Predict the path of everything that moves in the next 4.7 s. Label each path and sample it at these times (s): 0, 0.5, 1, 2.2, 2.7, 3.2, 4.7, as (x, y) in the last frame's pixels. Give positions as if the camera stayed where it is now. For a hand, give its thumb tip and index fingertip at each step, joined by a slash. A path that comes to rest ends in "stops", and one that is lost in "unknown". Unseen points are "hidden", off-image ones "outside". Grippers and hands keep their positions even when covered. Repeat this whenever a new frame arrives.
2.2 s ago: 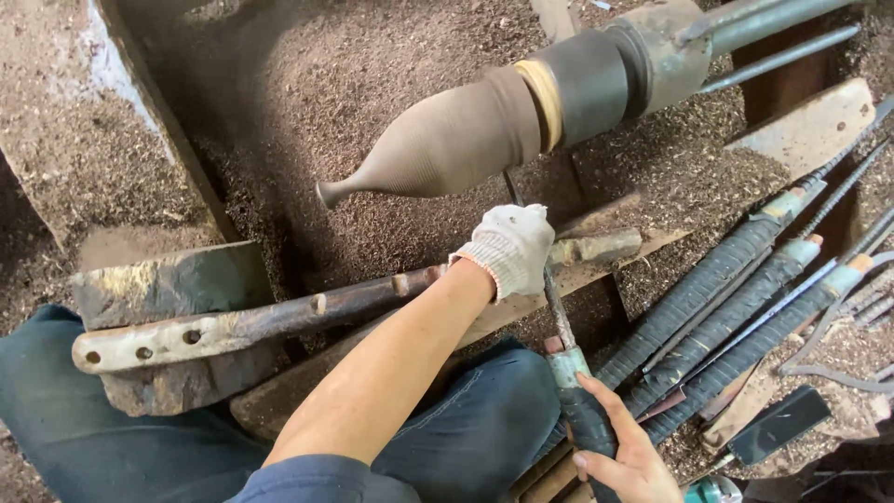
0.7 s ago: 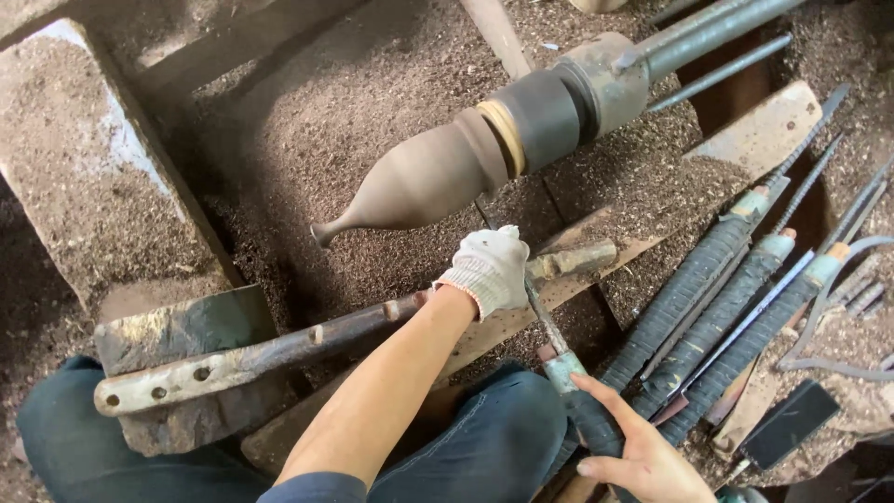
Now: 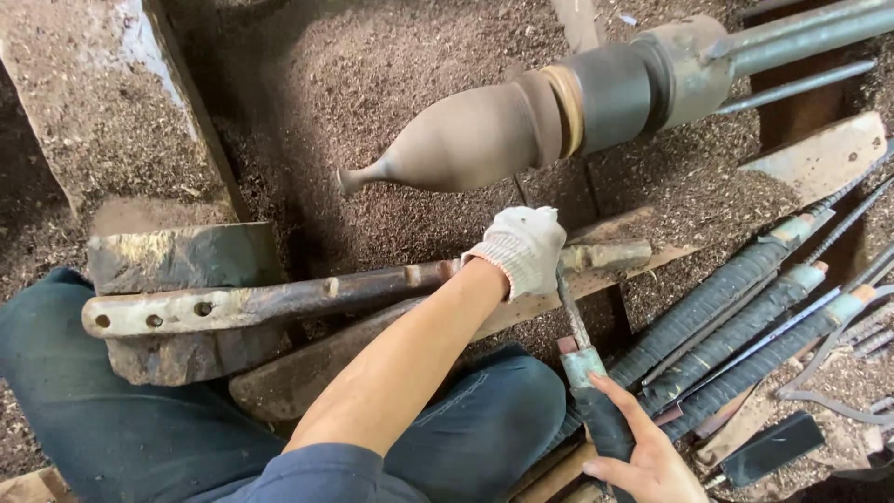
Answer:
long turning chisel with black-wrapped handle: (581, 345) (583, 348) (617, 333) (590, 349) (636, 455) hidden (600, 338)
left hand: (542, 279)/(539, 258) (542, 279)/(542, 247) (555, 271)/(544, 258) (554, 281)/(550, 249) (525, 186)/(521, 106) (526, 210)/(521, 121) (548, 245)/(563, 221)
right hand: (590, 469)/(594, 383) (583, 466)/(594, 383) (667, 462)/(641, 366) (589, 472)/(595, 393) (663, 500)/(648, 478) unknown

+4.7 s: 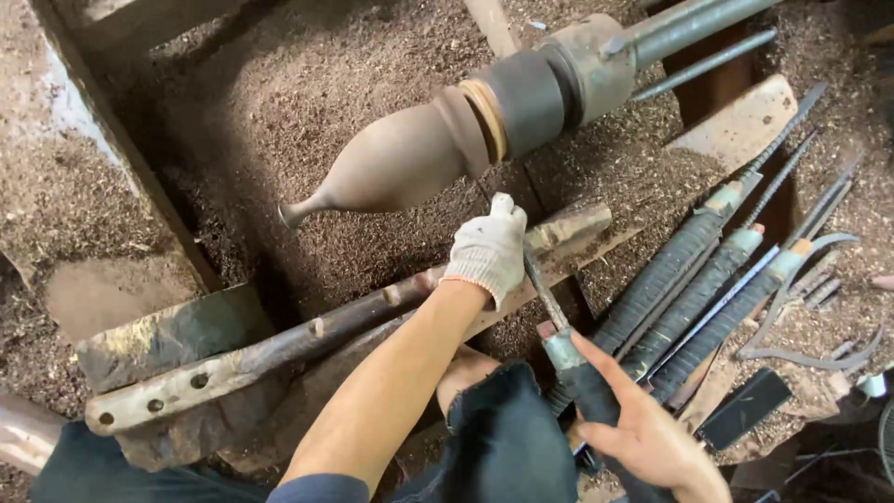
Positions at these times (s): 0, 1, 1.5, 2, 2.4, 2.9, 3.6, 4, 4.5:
left hand: (501, 253)/(510, 228) (500, 252)/(504, 227) (500, 244)/(499, 222) (504, 230)/(499, 211) (513, 228)/(509, 212) (506, 249)/(509, 227) (513, 250)/(510, 219) (510, 246)/(512, 214) (512, 248)/(506, 218)
right hand: (582, 434)/(570, 337) (575, 430)/(560, 342) (578, 426)/(562, 339) (590, 427)/(575, 342) (568, 430)/(563, 348) (583, 430)/(572, 345) (597, 428)/(585, 344) (579, 428)/(572, 347) (606, 422)/(591, 341)

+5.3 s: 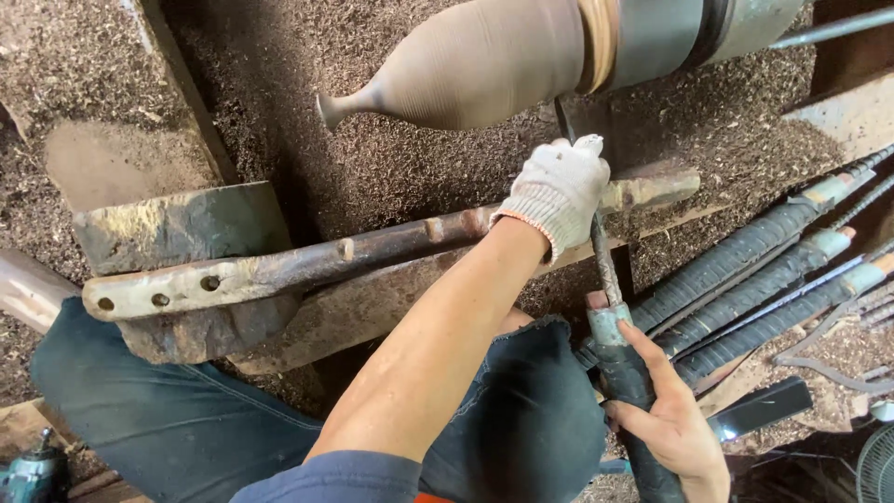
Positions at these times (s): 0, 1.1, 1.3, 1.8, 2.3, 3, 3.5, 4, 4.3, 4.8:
long turning chisel with black-wrapped handle: (613, 300) (627, 297) (621, 299) (608, 302) (633, 296) (614, 300) (601, 303) (609, 300) (624, 290) (621, 293)
left hand: (575, 210)/(589, 175) (571, 212)/(574, 180) (571, 214)/(577, 175) (576, 214)/(589, 179) (578, 220)/(576, 187) (570, 221)/(577, 168) (566, 216)/(577, 184) (566, 223)/(570, 190) (568, 224)/(562, 201) (573, 223)/(571, 196)
right hand: (612, 409)/(620, 328) (635, 411)/(639, 328) (626, 411)/(633, 329) (599, 413)/(613, 333) (644, 411)/(638, 328) (614, 413)/(623, 336) (593, 411)/(601, 332) (609, 409)/(607, 325) (637, 405)/(628, 322) (628, 407)/(624, 325)

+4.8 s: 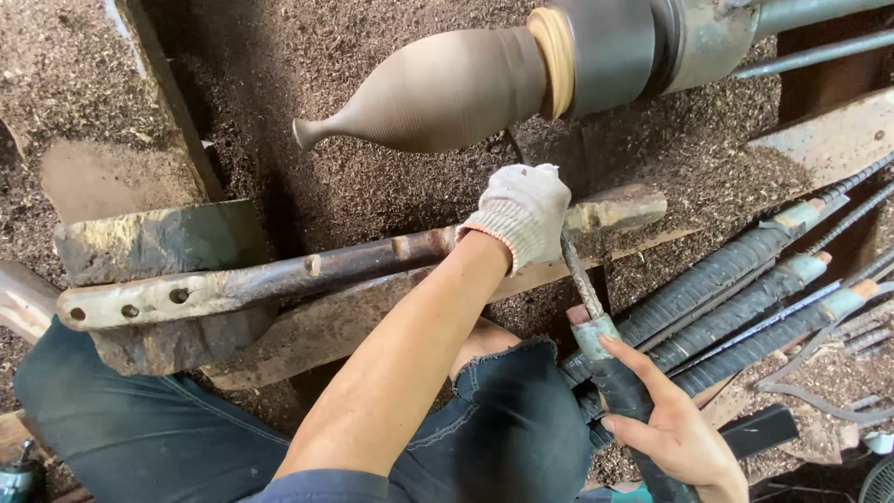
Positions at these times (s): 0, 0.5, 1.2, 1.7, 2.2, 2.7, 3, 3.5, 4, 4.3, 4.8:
long turning chisel with black-wrapped handle: (595, 313) (590, 316) (567, 319) (579, 317) (569, 318) (562, 377) (562, 370) (571, 361) (569, 326) (583, 311) (574, 316)
left hand: (546, 244)/(544, 218) (543, 244)/(543, 218) (537, 235)/(541, 216) (536, 237)/(538, 215) (538, 236)/(543, 217) (518, 120)/(511, 44) (515, 134)/(494, 39) (506, 254)/(511, 187) (498, 234)/(527, 188) (508, 244)/(508, 215) (512, 243)/(512, 212)
right hand: (606, 428)/(602, 344) (594, 430)/(595, 344) (563, 428)/(566, 350) (585, 421)/(581, 342) (565, 421)/(566, 341) (559, 464)/(580, 392) (558, 459)/(575, 386) (563, 445)/(588, 369) (596, 440)/(579, 341) (623, 424)/(592, 326) (603, 432)/(586, 338)

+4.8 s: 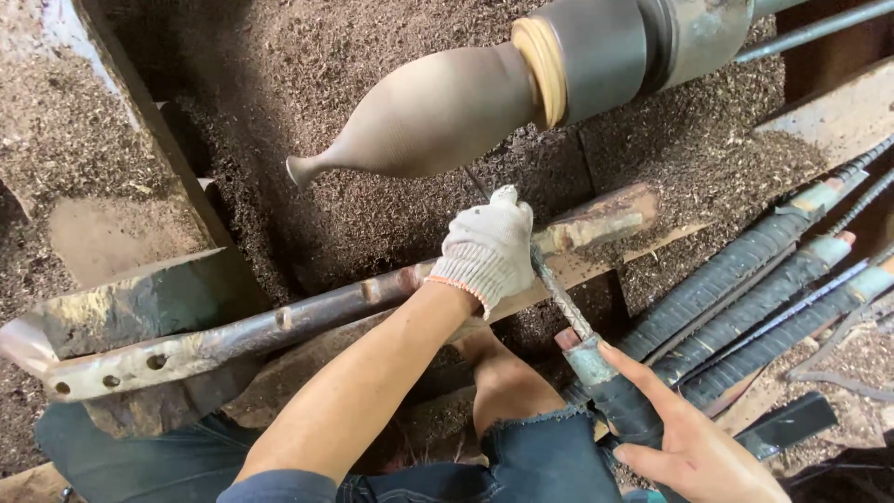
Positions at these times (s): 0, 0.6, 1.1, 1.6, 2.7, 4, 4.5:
long turning chisel with black-wrapped handle: (585, 335) (560, 347) (546, 347) (575, 339) (596, 338) (614, 330) (602, 332)
left hand: (516, 263)/(515, 229) (512, 265)/(519, 233) (507, 262)/(523, 233) (515, 269)/(514, 241) (537, 265)/(533, 242) (524, 247)/(526, 215) (527, 249)/(529, 215)
right hand: (622, 456)/(602, 355) (578, 464)/(570, 363) (554, 463)/(558, 367) (601, 455)/(586, 357) (624, 458)/(612, 363) (657, 456)/(631, 351) (632, 460)/(615, 367)

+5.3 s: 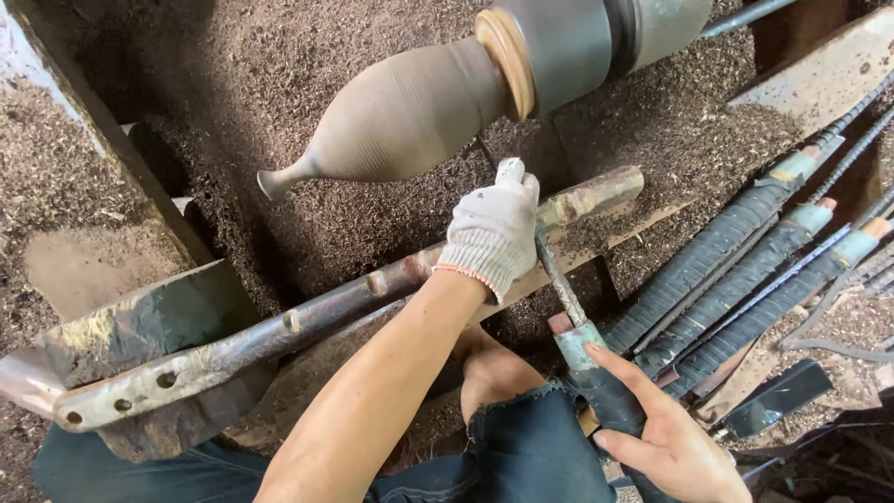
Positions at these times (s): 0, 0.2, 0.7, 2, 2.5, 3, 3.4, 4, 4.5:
long turning chisel with black-wrapped handle: (578, 320) (575, 323) (585, 313) (602, 315) (594, 319) (580, 320) (566, 321) (571, 314) (563, 318)
left hand: (516, 235)/(525, 200) (515, 239)/(525, 202) (517, 232)/(522, 200) (531, 233)/(534, 199) (536, 222)/(536, 187) (526, 237)/(537, 204) (524, 237)/(535, 203) (519, 234)/(524, 198) (512, 234)/(523, 204)
right hand: (601, 441)/(585, 348) (594, 440)/(582, 350) (619, 431)/(592, 338) (637, 437)/(618, 355) (619, 438)/(602, 349) (596, 436)/(586, 351) (575, 436)/(564, 352) (591, 430)/(570, 341) (572, 433)/(561, 346)

